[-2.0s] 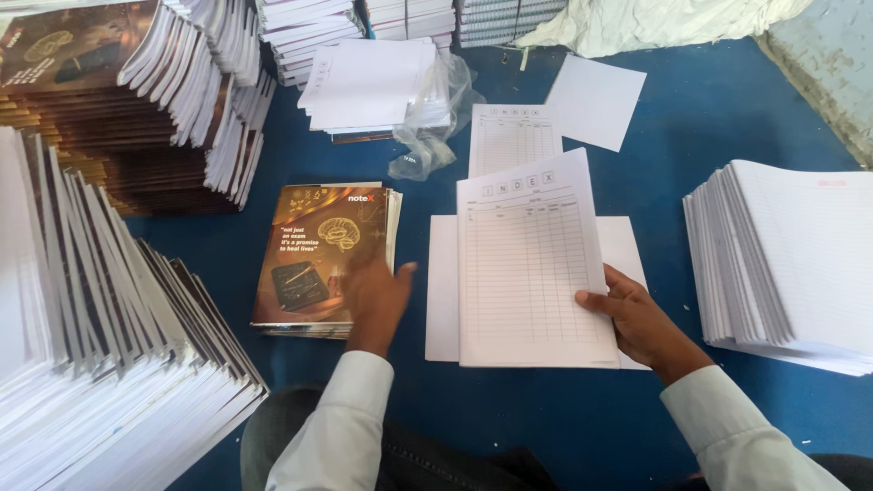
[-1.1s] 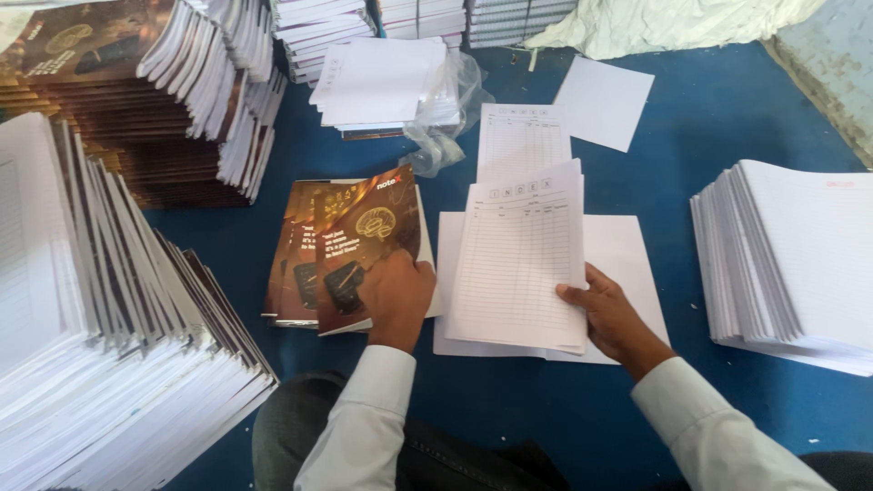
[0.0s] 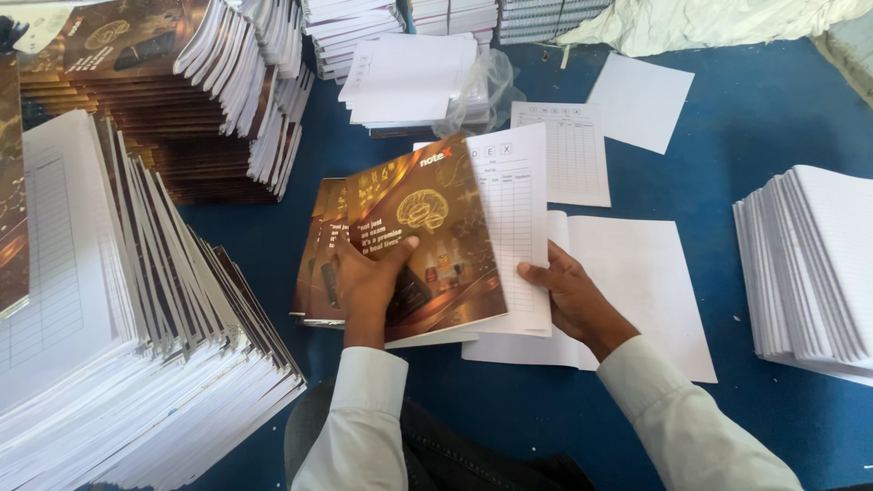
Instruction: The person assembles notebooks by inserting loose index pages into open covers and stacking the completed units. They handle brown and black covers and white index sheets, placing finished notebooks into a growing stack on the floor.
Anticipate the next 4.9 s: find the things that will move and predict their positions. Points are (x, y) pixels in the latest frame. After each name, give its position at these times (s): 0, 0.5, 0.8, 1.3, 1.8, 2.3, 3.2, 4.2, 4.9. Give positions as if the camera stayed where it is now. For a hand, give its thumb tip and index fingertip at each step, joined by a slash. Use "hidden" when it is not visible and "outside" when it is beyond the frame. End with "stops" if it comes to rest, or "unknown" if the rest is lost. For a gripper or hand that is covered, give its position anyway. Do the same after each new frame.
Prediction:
white page bundle with index sheet: (511, 232) (557, 234) (587, 249) hidden hidden hidden hidden hidden hidden
brown noteX notebook cover: (416, 243) (468, 236) (505, 250) (515, 253) (518, 254) (524, 254) (504, 240) (358, 62) outside
left hand: (416, 246)/(338, 235) (399, 233)/(399, 226) (428, 238)/(435, 229) (437, 238)/(443, 230) (443, 239)/(450, 230) (470, 252)/(476, 248) (450, 244)/(457, 239) (410, 235)/(427, 244) (409, 232)/(429, 230)
right hand: (522, 267)/(516, 237) (551, 273)/(541, 242) (570, 287)/(559, 255) (575, 294)/(565, 261) (571, 299)/(558, 275) (572, 304)/(561, 280) (568, 300)/(576, 267) (496, 167)/(465, 131) outside

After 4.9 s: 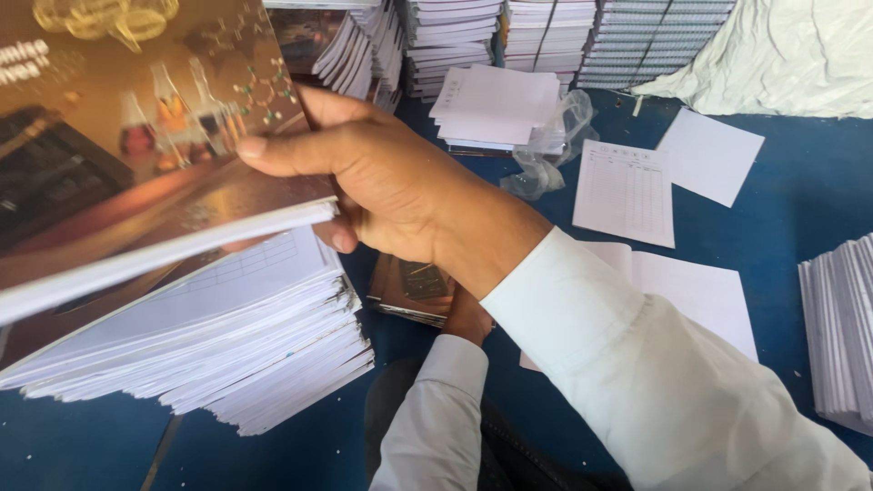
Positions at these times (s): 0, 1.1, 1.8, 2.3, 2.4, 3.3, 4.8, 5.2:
brown noteX notebook cover: (116, 89) (153, 207) (153, 165) (153, 165) (153, 165) (153, 165) hidden hidden
white folded index sheet: (638, 307) (638, 307) (638, 307) (638, 307) (638, 307) (641, 320) (643, 328) (645, 327)
left hand: (483, 241)/(498, 243) (484, 233)/(512, 225) (494, 238)/(517, 242) (532, 301)/(516, 304) (533, 302)/(514, 302) (534, 298)/(525, 308) stops
right hand: (252, 150)/(233, 107) (255, 241)/(297, 198) (306, 176)/(325, 192) (546, 265)/(550, 262) (555, 317)/(563, 305) (556, 366)/(559, 364) outside outside

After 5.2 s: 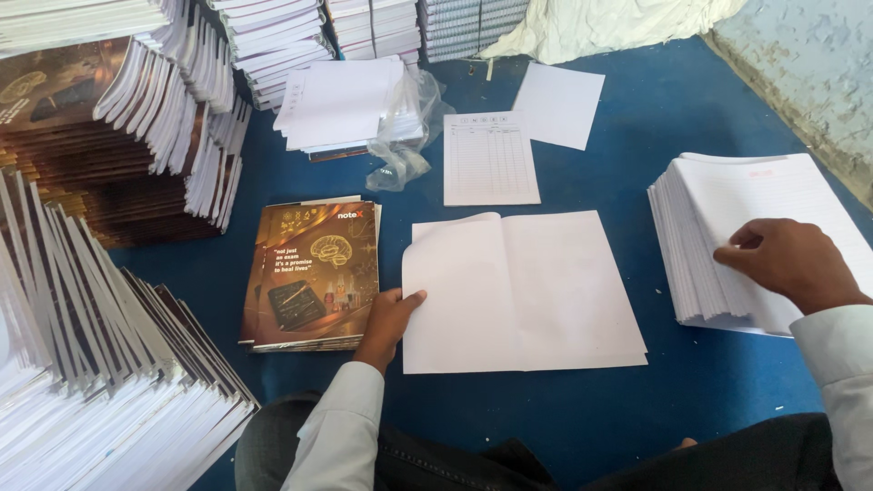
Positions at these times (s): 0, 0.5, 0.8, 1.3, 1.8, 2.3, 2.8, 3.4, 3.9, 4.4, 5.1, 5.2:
white folded index sheet: (516, 292) (507, 293) (499, 292) (497, 293) (492, 291) (503, 279) (535, 303) (516, 288) (515, 285) (513, 285) (508, 288) (507, 291)
bundle of ruled white pages: (775, 241) (767, 247) (771, 255) (742, 248) (616, 246) (557, 269) (548, 210) (552, 181) hidden hidden hidden hidden
left hand: (423, 292)/(425, 298) (417, 282)/(421, 285) (416, 281)/(422, 281) (416, 279)/(421, 282) (420, 272)/(426, 271) (451, 271)/(481, 279) (465, 291)/(463, 290) (445, 270)/(467, 272) (444, 267)/(465, 271) (442, 266)/(465, 270) (468, 282)/(468, 280) (468, 286)/(472, 284)
right hand: (717, 248)/(749, 240) (746, 224)/(824, 241) (728, 241)/(793, 265) (770, 252)/(772, 241) (660, 258)/(661, 239) (586, 281)/(589, 263) (579, 290)/(570, 274) (563, 290)/(551, 270) (566, 290)/(552, 269) (564, 290)/(549, 272) (560, 298)/(544, 277) (556, 302)/(542, 279)

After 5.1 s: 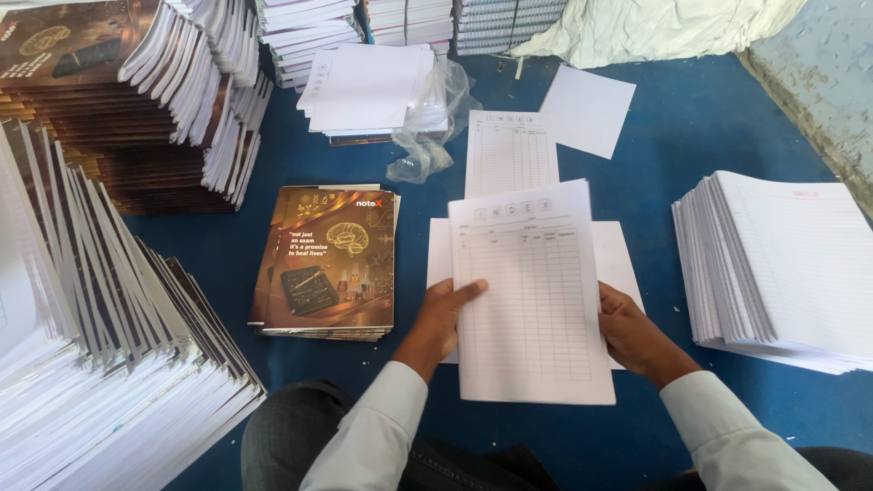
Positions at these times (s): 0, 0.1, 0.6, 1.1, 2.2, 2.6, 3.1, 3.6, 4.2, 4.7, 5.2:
white folded index sheet: (528, 293) (527, 295) (531, 290) (520, 296) (516, 290) (526, 288) (529, 293) (569, 274) (598, 258) (560, 285) (564, 288)
brown noteX notebook cover: (325, 258) (325, 258) (325, 258) (325, 258) (325, 258) (325, 259) (357, 260) (394, 268) (425, 269) (476, 279) (479, 286)
left hand: (483, 282)/(482, 280) (483, 286)/(486, 285) (492, 279)/(497, 273) (488, 282)/(499, 275) (473, 270)/(472, 271) (405, 297)/(357, 270) (416, 283)/(397, 281) (435, 280)/(430, 285) (471, 280)/(460, 291) (523, 299)/(507, 304) (464, 296)/(426, 278)
right hand: (576, 307)/(561, 284) (572, 311)/(558, 286) (613, 262)/(568, 270) (607, 260)/(542, 288) (557, 309)/(552, 285) (567, 306)/(560, 283) (566, 309)/(561, 287) (608, 292)/(604, 273) (635, 276)/(631, 257) (575, 302)/(570, 284) (567, 307)/(561, 288)

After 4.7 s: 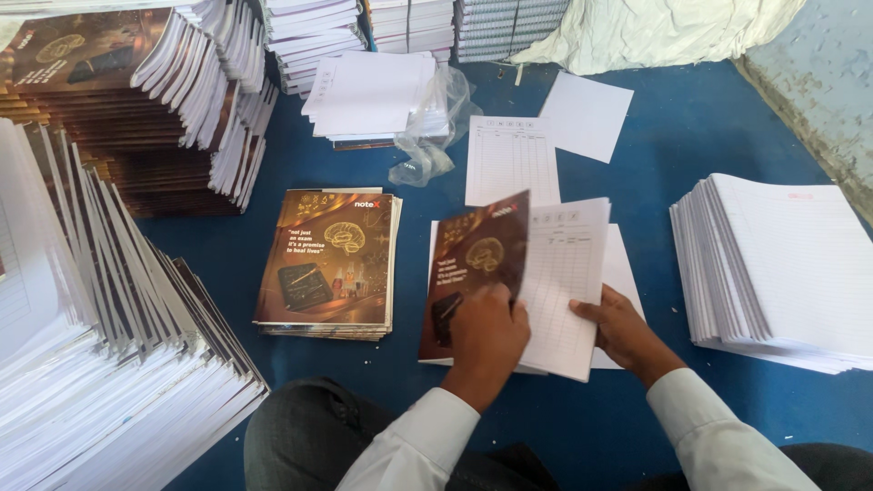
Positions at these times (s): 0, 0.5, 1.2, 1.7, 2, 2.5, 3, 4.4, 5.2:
white folded index sheet: (559, 286) (564, 289) (590, 270) (603, 275) hidden hidden hidden hidden hidden
brown noteX notebook cover: (476, 278) (479, 287) (510, 272) (522, 282) (524, 284) (526, 283) (530, 284) (477, 219) outside
left hand: (523, 299)/(507, 305) (465, 297)/(428, 280) (445, 266)/(447, 251) (454, 264)/(462, 244) (457, 264)/(464, 243) (458, 263)/(465, 244) (469, 268)/(472, 250) (374, 240)/(404, 241) (402, 256)/(427, 260)
right hand: (574, 303)/(569, 286) (566, 308)/(561, 290) (581, 301)/(569, 282) (581, 300)/(566, 284) (581, 307)/(566, 289) (576, 306)/(561, 288) (577, 305)/(563, 296) (546, 270)/(531, 239) outside/(35, 160)

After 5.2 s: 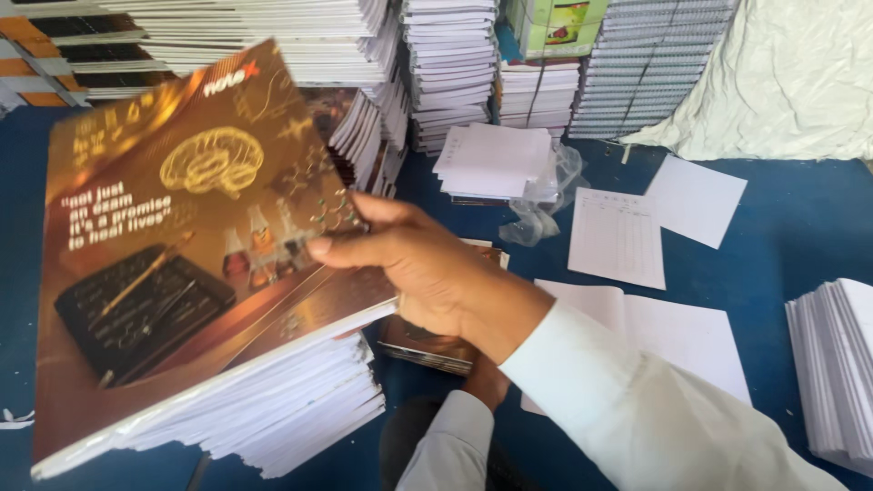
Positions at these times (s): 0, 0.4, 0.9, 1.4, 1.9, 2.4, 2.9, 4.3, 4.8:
brown noteX notebook cover: (198, 245) (210, 299) (204, 266) stops
white folded index sheet: (628, 352) (628, 352) (628, 352) (628, 352) (628, 352) (628, 352) (630, 364) (630, 362) (634, 369)
left hand: (512, 308)/(530, 314) (524, 310)/(540, 318) (535, 317)/(544, 323) (542, 331)/(544, 337) (554, 366)/(544, 368) (518, 373)/(509, 369) (551, 380)/(546, 387) (557, 372)/(547, 381) (531, 367)/(530, 383)
right hand: (314, 247)/(320, 209) (291, 288)/(281, 260) (308, 282)/(347, 252) (645, 304)/(641, 305) (639, 410)/(639, 390) (565, 431)/(564, 407) (550, 417)/(554, 408) (567, 430)/(562, 425) (800, 349)/(833, 338)

